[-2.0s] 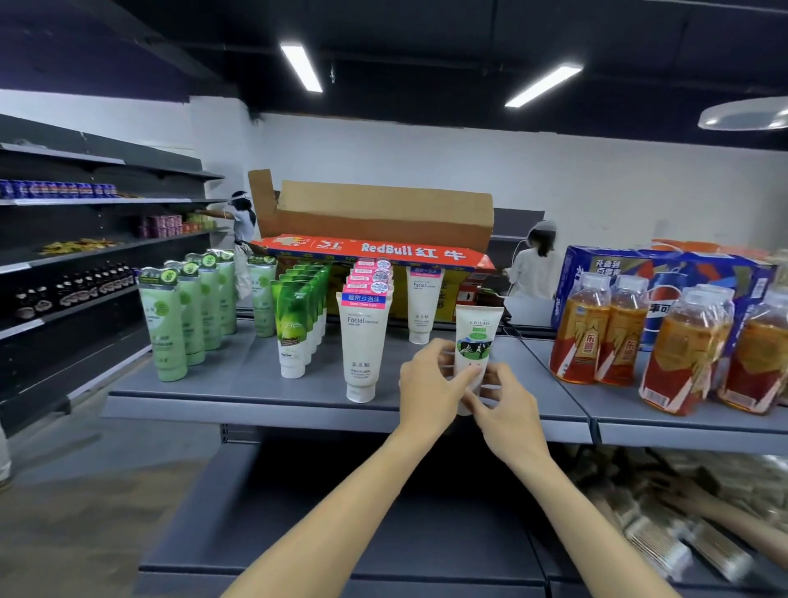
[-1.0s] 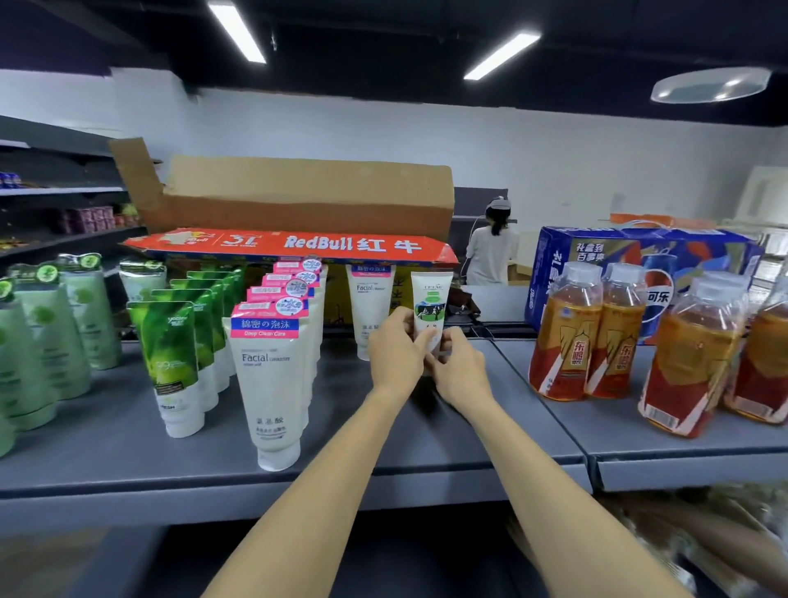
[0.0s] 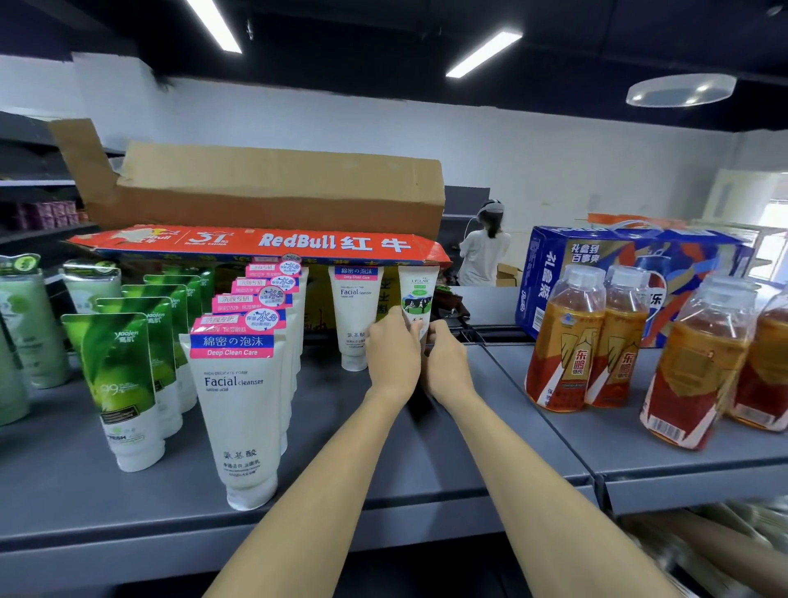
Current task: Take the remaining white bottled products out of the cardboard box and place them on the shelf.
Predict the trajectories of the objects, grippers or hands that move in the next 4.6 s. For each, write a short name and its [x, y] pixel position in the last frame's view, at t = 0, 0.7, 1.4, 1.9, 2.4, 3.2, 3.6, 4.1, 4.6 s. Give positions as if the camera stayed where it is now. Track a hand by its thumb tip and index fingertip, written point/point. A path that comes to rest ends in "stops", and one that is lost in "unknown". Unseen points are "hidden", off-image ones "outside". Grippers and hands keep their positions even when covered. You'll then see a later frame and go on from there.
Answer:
left hand: [416, 319]/[407, 326] [421, 323]/[407, 323] [426, 349]/[413, 334] outside outside outside outside unknown
right hand: [428, 330]/[420, 347] [420, 342]/[420, 342] [409, 417]/[441, 392] outside outside outside outside unknown

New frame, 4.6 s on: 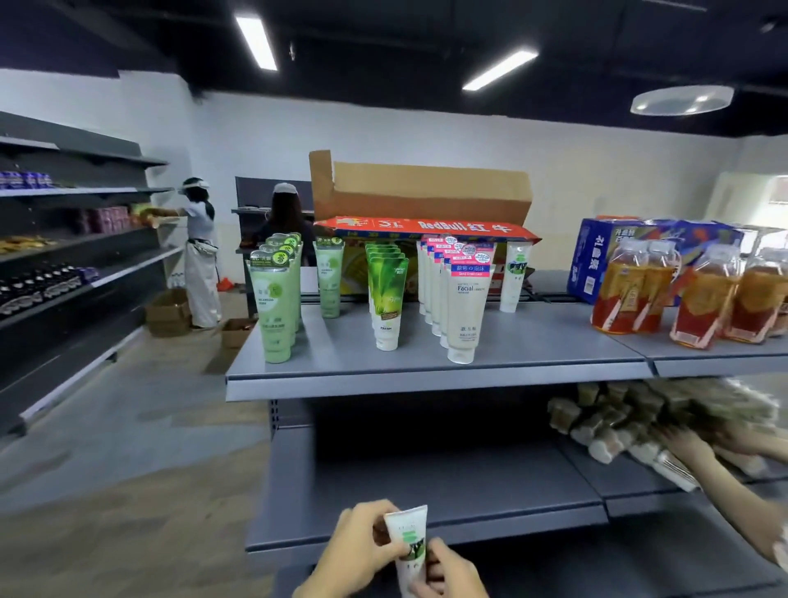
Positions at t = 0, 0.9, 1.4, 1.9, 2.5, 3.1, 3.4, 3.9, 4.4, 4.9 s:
white tube with green cow label: hidden [532, 387] [556, 328] [556, 300] [536, 284] [526, 278] stops

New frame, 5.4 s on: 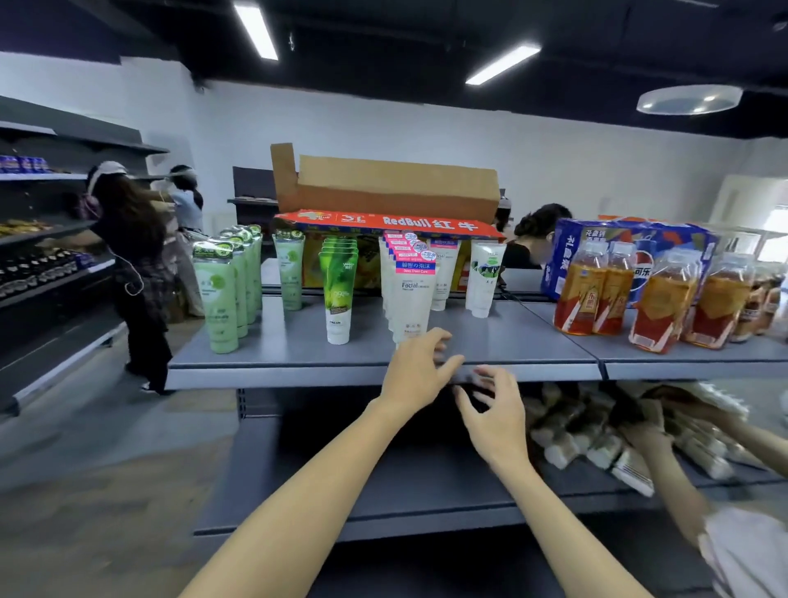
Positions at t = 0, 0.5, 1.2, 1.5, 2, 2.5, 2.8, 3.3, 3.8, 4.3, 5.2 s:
white tube with green cow label: hidden outside outside outside outside outside outside [374, 493] [473, 364] [515, 314] [503, 286]
left hand: [460, 356]/[450, 335] [403, 492]/[397, 472] outside outside outside outside outside [376, 475]/[379, 455] [469, 346]/[464, 331] [512, 311]/[505, 296] [499, 280]/[496, 276]
right hand: [457, 390]/[471, 371] [400, 544]/[414, 519] outside outside outside outside outside [373, 512]/[380, 489] [463, 396]/[475, 378] [501, 344]/[509, 332] [495, 311]/[501, 303]

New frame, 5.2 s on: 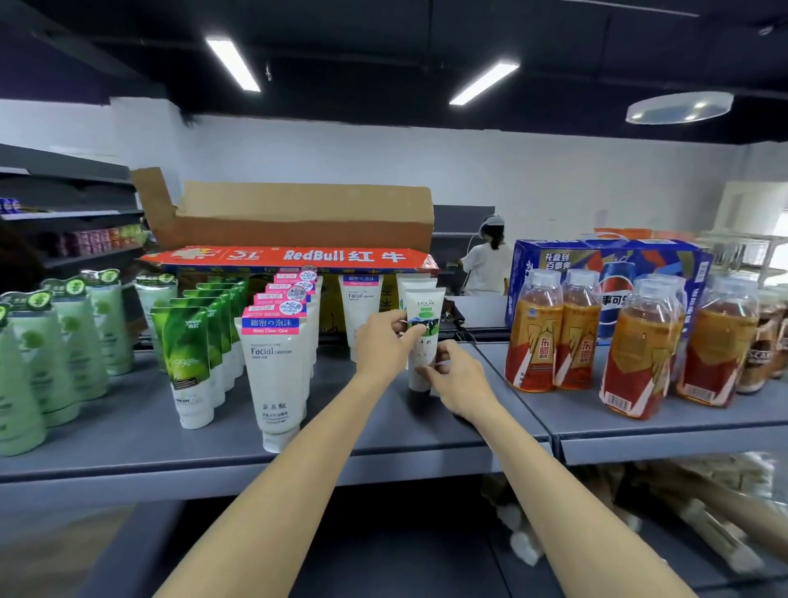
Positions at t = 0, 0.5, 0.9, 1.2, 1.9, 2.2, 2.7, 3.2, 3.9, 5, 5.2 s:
white tube with green cow label: [422, 334] [423, 331] [423, 330] [423, 329] [419, 318] stops
left hand: [420, 325]/[420, 319] [421, 321]/[418, 312] [421, 322]/[418, 312] [423, 325]/[414, 318] [399, 359]/[383, 345] [364, 389]/[348, 373] [254, 498]/[253, 480] outside outside outside outside
right hand: [419, 366]/[427, 354] [421, 359]/[427, 349] [422, 361]/[427, 349] [423, 361]/[427, 354] [413, 390]/[447, 361] [390, 431]/[412, 399] [246, 573]/[271, 528] outside outside outside outside

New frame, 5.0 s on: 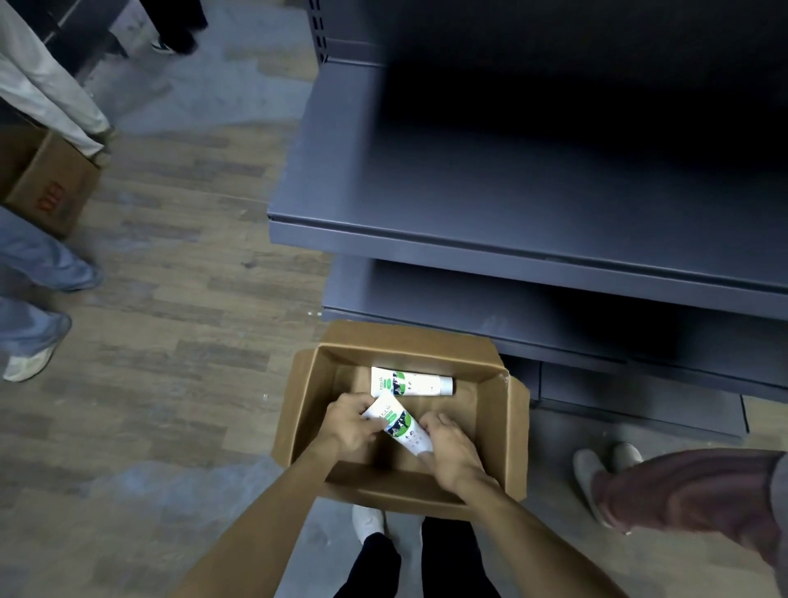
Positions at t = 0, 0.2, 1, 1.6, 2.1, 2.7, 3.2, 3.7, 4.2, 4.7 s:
white tube with green cow label: [400, 424] [400, 411] [521, 352] hidden hidden outside outside outside outside outside
left hand: [382, 426]/[382, 415] [391, 421]/[389, 403] [514, 335]/[521, 314] unknown
right hand: [420, 450]/[422, 430] [412, 439]/[414, 420] [502, 392]/[518, 369] outside unknown

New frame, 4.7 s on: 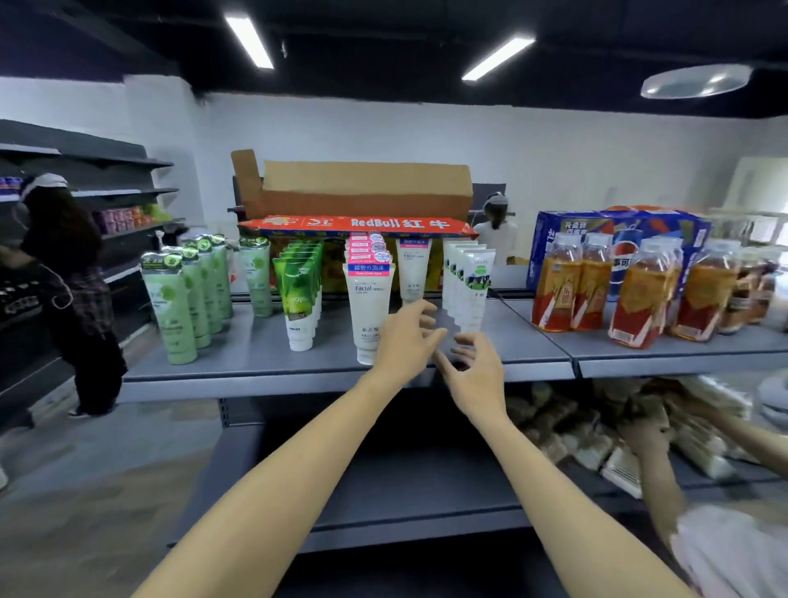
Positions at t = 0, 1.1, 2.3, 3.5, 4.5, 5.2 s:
white tube with green cow label: outside outside outside outside [394, 462] [465, 327]
left hand: [443, 329]/[434, 309] outside outside outside [404, 439]/[401, 426] [464, 310]/[456, 294]
right hand: [433, 353]/[453, 337] outside outside outside [407, 482]/[414, 461] [461, 350]/[464, 334]

